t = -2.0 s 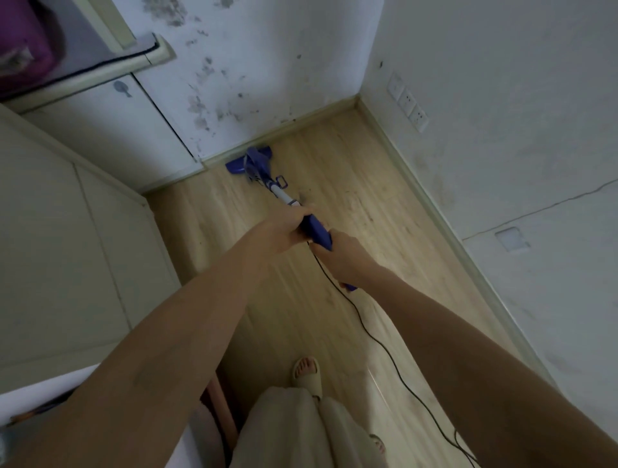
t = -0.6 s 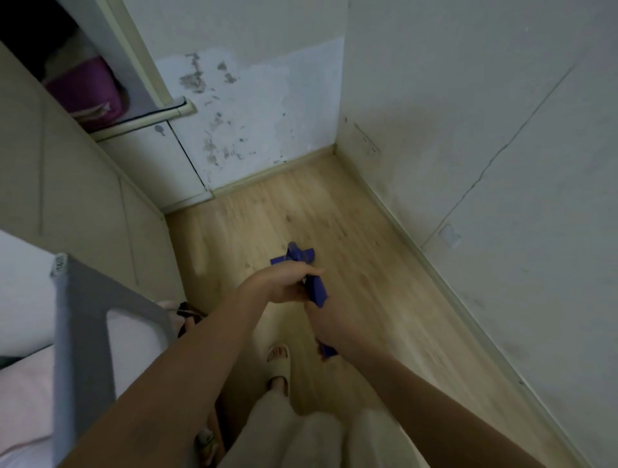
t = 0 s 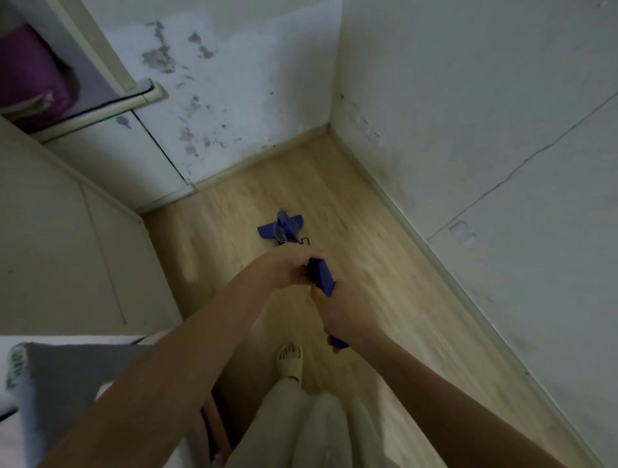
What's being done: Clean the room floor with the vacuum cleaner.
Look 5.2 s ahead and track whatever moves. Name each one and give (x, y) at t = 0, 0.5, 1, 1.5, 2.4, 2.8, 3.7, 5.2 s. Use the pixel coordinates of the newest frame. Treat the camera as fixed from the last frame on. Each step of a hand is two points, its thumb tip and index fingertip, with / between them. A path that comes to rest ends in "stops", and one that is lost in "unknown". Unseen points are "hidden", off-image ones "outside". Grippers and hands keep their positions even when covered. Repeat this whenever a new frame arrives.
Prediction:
blue stick vacuum cleaner: (292, 238) (266, 183) (260, 159) (277, 147) (295, 176) (329, 234) (374, 359) (348, 224)
left hand: (326, 256)/(322, 258) (294, 203)/(290, 208) (293, 178)/(293, 182) (323, 161)/(319, 166) (338, 196)/(333, 202) (385, 245)/(374, 245) (398, 378)/(384, 372) (375, 251)/(369, 256)
right hand: (314, 287)/(320, 292) (279, 226)/(288, 229) (287, 197)/(292, 200) (321, 182)/(331, 187) (336, 221)/(347, 224) (390, 275)/(399, 277) (381, 435)/(383, 436) (363, 278)/(368, 278)

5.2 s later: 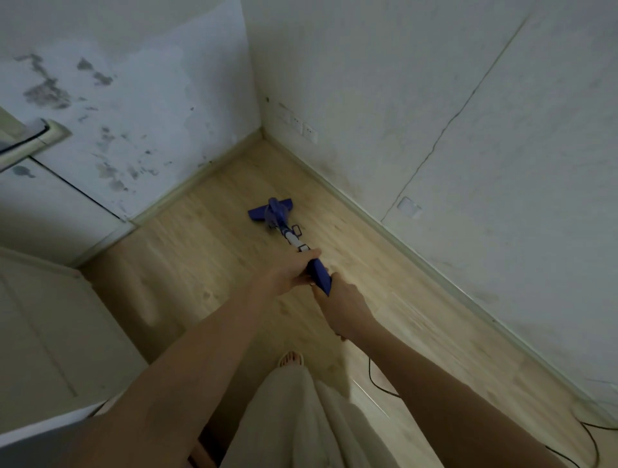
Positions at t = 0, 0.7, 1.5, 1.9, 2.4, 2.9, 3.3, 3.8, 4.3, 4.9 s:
blue stick vacuum cleaner: (288, 233) (360, 372) (335, 291) (323, 257) (316, 210) (320, 159) (311, 129) (302, 123) (312, 163) (337, 270)
left hand: (322, 253)/(319, 258) (405, 371)/(399, 374) (366, 310)/(361, 313) (363, 275)/(361, 281) (366, 225)/(363, 232) (358, 186)/(354, 191) (349, 146)/(344, 154) (336, 143)/(330, 147) (347, 187)/(342, 190) (387, 273)/(376, 277)
right hand: (313, 285)/(320, 283) (419, 445)/(427, 442) (360, 353)/(365, 346) (357, 314)/(364, 319) (367, 247)/(377, 260) (360, 201)/(365, 204) (353, 160)/(356, 161) (339, 159)/(344, 160) (347, 207)/(354, 207) (393, 311)/(401, 319)

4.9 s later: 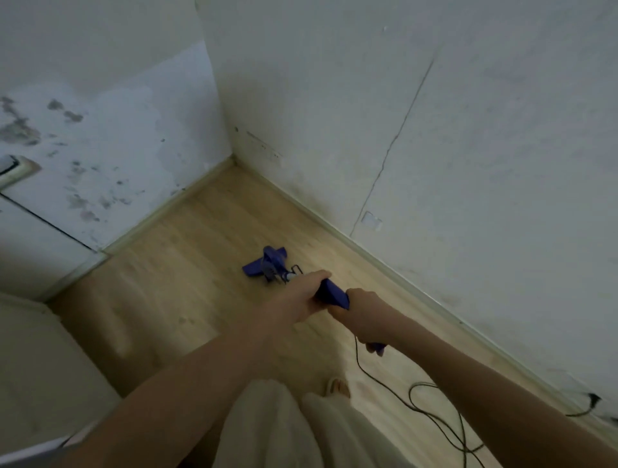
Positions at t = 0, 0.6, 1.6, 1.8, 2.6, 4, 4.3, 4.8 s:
blue stick vacuum cleaner: (287, 275) (311, 265) (252, 236) (257, 252) (348, 351) (156, 288) (203, 307) (274, 333)
left hand: (332, 275)/(325, 280) (364, 251)/(362, 260) (286, 250)/(282, 252) (294, 265)/(291, 268) (391, 321)/(375, 324) (196, 285)/(196, 287) (249, 296)/(248, 300) (324, 334)/(327, 339)
right hand: (333, 305)/(342, 313) (379, 273)/(389, 278) (287, 275)/(293, 280) (295, 290)/(302, 295) (410, 357)/(417, 359) (204, 324)/(212, 321) (260, 330)/(267, 329) (368, 386)/(363, 368)

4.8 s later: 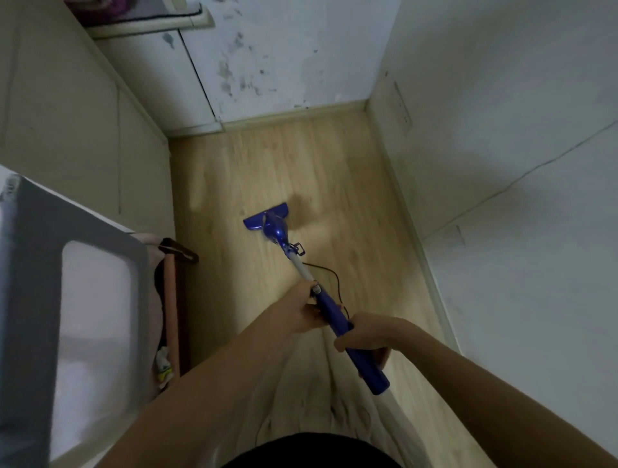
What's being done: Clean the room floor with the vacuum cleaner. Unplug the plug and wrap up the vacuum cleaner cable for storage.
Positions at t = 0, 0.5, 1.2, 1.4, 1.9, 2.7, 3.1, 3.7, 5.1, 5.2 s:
blue stick vacuum cleaner: (292, 255) (292, 261) (294, 252) (289, 240) (295, 247) (287, 250) stops
left hand: (329, 285)/(329, 293) (325, 307)/(336, 314) (301, 195)/(302, 206) (285, 163)/(286, 176) (272, 192)/(279, 196) outside outside outside outside outside
right hand: (335, 349)/(342, 337) (334, 357)/(344, 353) (308, 219)/(314, 229) (279, 169)/(286, 185) (291, 153)/(293, 175) outside outside outside outside outside

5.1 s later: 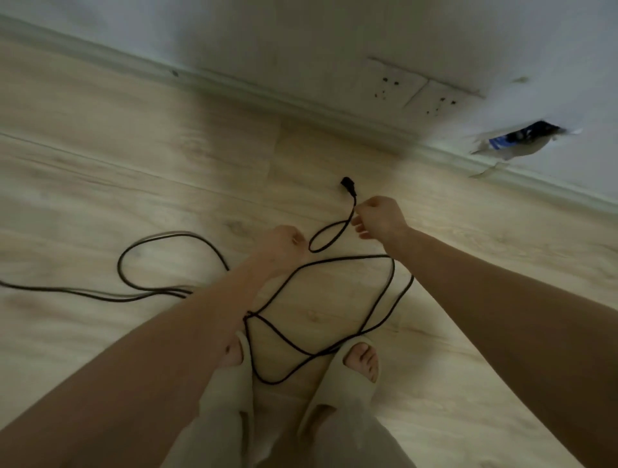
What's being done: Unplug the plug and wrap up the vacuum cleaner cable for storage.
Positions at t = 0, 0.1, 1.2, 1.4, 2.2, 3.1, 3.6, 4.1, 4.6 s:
black power cord with plug: (266, 318) (266, 318) (266, 318) (266, 318) (87, 258) hidden hidden hidden hidden
left hand: (305, 239)/(303, 240) (279, 245)/(277, 246) outside outside outside unknown
right hand: (359, 210)/(355, 215) (350, 205)/(344, 215) outside outside outside unknown

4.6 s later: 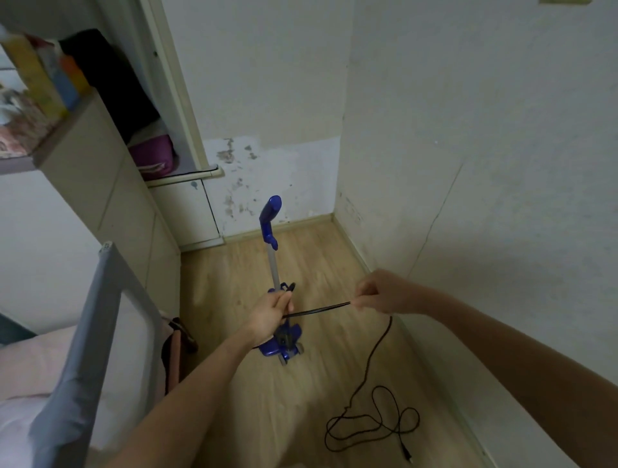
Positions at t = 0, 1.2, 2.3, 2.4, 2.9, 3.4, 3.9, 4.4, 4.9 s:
black power cord with plug: (333, 307) (315, 285) (310, 295) (305, 297) (315, 309) (302, 290) (305, 321) (308, 312) (275, 316)
left hand: (291, 291)/(292, 311) (235, 305)/(231, 321) (288, 290)/(289, 302) (275, 296)/(276, 308) (299, 279)/(297, 295) (218, 303)/(227, 315) (264, 284)/(273, 296) (290, 284)/(297, 297) (274, 298)/(278, 312)
right hand: (351, 301)/(365, 310) (356, 281)/(372, 284) (319, 295)/(324, 298) (336, 295)/(341, 298) (301, 288)/(306, 288) (368, 284)/(379, 294) (322, 308)/(320, 304) (302, 284)/(302, 284) (326, 291)/(323, 291)

